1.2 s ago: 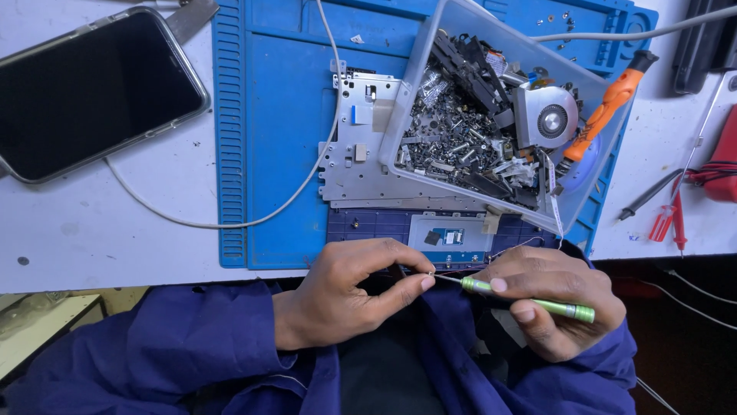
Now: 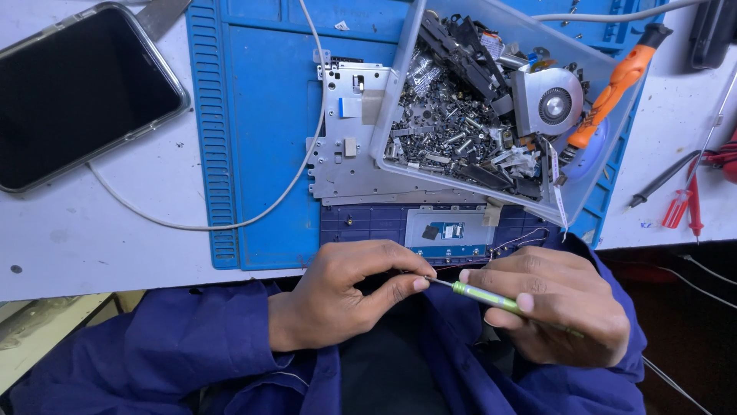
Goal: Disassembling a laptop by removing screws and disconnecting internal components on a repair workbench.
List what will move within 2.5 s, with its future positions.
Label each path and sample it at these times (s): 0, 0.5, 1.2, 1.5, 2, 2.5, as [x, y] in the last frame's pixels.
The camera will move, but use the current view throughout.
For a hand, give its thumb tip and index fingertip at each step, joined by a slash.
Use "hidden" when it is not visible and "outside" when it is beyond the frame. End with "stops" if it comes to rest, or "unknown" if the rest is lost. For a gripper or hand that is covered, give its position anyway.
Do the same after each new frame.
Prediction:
green precision screwdriver: [507, 304] [501, 318] [470, 235] [465, 223] [462, 221] [452, 223]
left hand: [425, 285]/[435, 273] [431, 298]/[439, 284] [403, 253]/[414, 218] [398, 249]/[409, 217] stops
right hand: [492, 318]/[513, 297] [504, 325]/[527, 324] [457, 232]/[499, 235] [453, 219]/[493, 216] [449, 216]/[492, 211] [445, 226]/[476, 210]

